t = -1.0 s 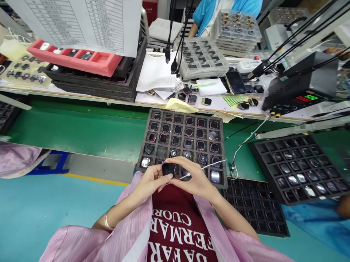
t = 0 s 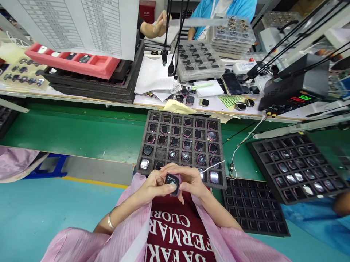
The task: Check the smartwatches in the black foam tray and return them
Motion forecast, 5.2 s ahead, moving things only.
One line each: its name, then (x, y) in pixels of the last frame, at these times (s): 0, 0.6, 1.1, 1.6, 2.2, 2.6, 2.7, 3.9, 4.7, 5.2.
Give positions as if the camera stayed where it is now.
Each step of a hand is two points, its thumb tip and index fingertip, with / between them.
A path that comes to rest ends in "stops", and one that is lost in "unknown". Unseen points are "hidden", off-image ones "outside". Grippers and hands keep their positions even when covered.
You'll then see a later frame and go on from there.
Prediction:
purple square smartwatch: (172, 183) (170, 174) (167, 173) (160, 151) stops
purple square smartwatch: (148, 151) (148, 151) (148, 151) (148, 151) (148, 149) (137, 162) (137, 162) (148, 170) (150, 171) (154, 170)
black charging puck with white cable: hidden hidden hidden (148, 167) (141, 164) hidden hidden hidden hidden hidden
right hand: (181, 187)/(168, 172) (169, 185)/(167, 165) (167, 182)/(164, 163) (159, 154)/(159, 147) (145, 154)/(149, 149) (146, 168)/(143, 159) (146, 168)/(143, 158) (153, 176)/(147, 162) (157, 168)/(156, 164) (160, 174)/(157, 161)

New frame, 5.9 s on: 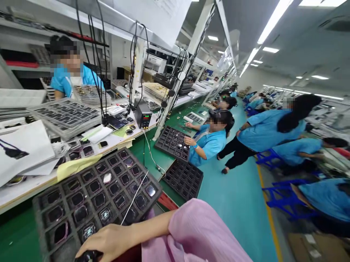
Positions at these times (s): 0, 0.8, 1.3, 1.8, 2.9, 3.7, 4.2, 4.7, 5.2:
purple square smartwatch: (87, 257) (89, 242) (79, 248) (74, 251) (69, 232) (53, 250) stops
left hand: (133, 203)/(124, 195) (96, 248)/(95, 239) (92, 247)/(89, 242) (80, 248)/(86, 246) unknown
right hand: outside/(78, 261) (88, 254)/(78, 242) (80, 259)/(65, 247) (79, 259)/(64, 251) (63, 255)/(57, 241) outside outside outside outside

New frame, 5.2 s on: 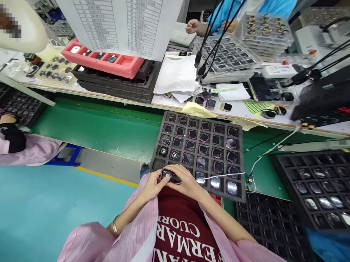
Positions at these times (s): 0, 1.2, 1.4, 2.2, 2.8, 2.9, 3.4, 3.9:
purple square smartwatch: (166, 175) (165, 176) (163, 163) (161, 166) stops
purple square smartwatch: hidden hidden hidden (176, 170) (171, 179) (172, 180) (174, 182) (175, 180)
black charging puck with white cable: hidden hidden (163, 183) (162, 173) hidden hidden hidden hidden
left hand: (171, 175)/(170, 175) (168, 176)/(168, 177) (169, 183)/(167, 185) (169, 178)/(167, 177) (177, 182)/(175, 182) (177, 183)/(176, 182) (178, 184)/(178, 180) (180, 182)/(179, 180)
right hand: (166, 182)/(164, 169) (165, 181)/(162, 170) (160, 170)/(161, 161) (171, 172)/(175, 166) (170, 186)/(168, 172) (171, 189)/(169, 173) (173, 191)/(172, 175) (175, 187)/(173, 173)

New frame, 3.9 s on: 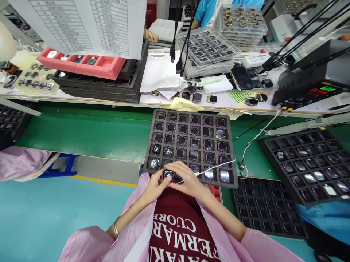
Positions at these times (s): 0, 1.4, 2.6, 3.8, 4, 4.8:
purple square smartwatch: (168, 175) hidden (168, 166) stops
purple square smartwatch: hidden (183, 169) (176, 173) (179, 178) (179, 177) (183, 169)
black charging puck with white cable: hidden (170, 169) hidden hidden hidden (179, 177)
left hand: (172, 176)/(172, 174) (176, 172)/(176, 176) (183, 177)/(180, 176) (184, 181)/(179, 183) (184, 181)/(181, 181) (188, 181)/(181, 185)
right hand: (168, 182)/(165, 168) (181, 174)/(182, 166) (177, 179)/(174, 166) (179, 185)/(177, 172) (179, 184)/(178, 172) (193, 175)/(191, 168)

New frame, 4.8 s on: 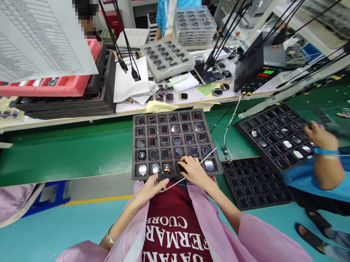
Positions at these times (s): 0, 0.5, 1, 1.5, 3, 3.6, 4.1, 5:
purple square smartwatch: (180, 167) (178, 169) (169, 173) (169, 175) (171, 174) (186, 167) stops
purple square smartwatch: (194, 166) (194, 166) (194, 166) (194, 166) (194, 166) (195, 165) (196, 166) (182, 171)
black charging puck with white cable: (162, 177) (168, 170) hidden hidden hidden (170, 173) (178, 172) hidden
left hand: (170, 178)/(166, 184) (175, 179)/(173, 175) (173, 175)/(171, 176) (172, 176)/(172, 175) (175, 178)/(173, 172) (177, 176)/(173, 179) (185, 179)/(180, 178) (189, 174)/(183, 175)
right hand: (179, 170)/(175, 164) (176, 174)/(175, 164) (168, 178)/(164, 167) (169, 183)/(166, 168) (172, 178)/(170, 165) (194, 170)/(188, 161) (197, 171)/(194, 163) (183, 177)/(179, 164)

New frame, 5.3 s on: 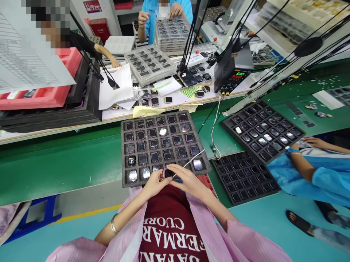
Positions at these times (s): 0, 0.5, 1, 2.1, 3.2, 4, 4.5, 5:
purple square smartwatch: (168, 173) (169, 172) (167, 174) (180, 173) (191, 163) (188, 166) stops
purple square smartwatch: (197, 164) (197, 164) (197, 164) (197, 164) hidden (199, 164) (175, 175) (174, 178)
left hand: (175, 178)/(171, 178) (175, 181)/(170, 181) (172, 177)/(169, 181) (183, 176)/(181, 182) (179, 173)/(177, 179) (181, 179)/(179, 179) (181, 180)/(180, 178) (177, 181)/(176, 185)
right hand: (170, 180)/(165, 167) (170, 179)/(168, 164) (169, 180)/(164, 167) (194, 172)/(192, 167) (186, 168)/(186, 159) (198, 168)/(197, 162) (175, 181)/(172, 169) (174, 184)/(170, 169)

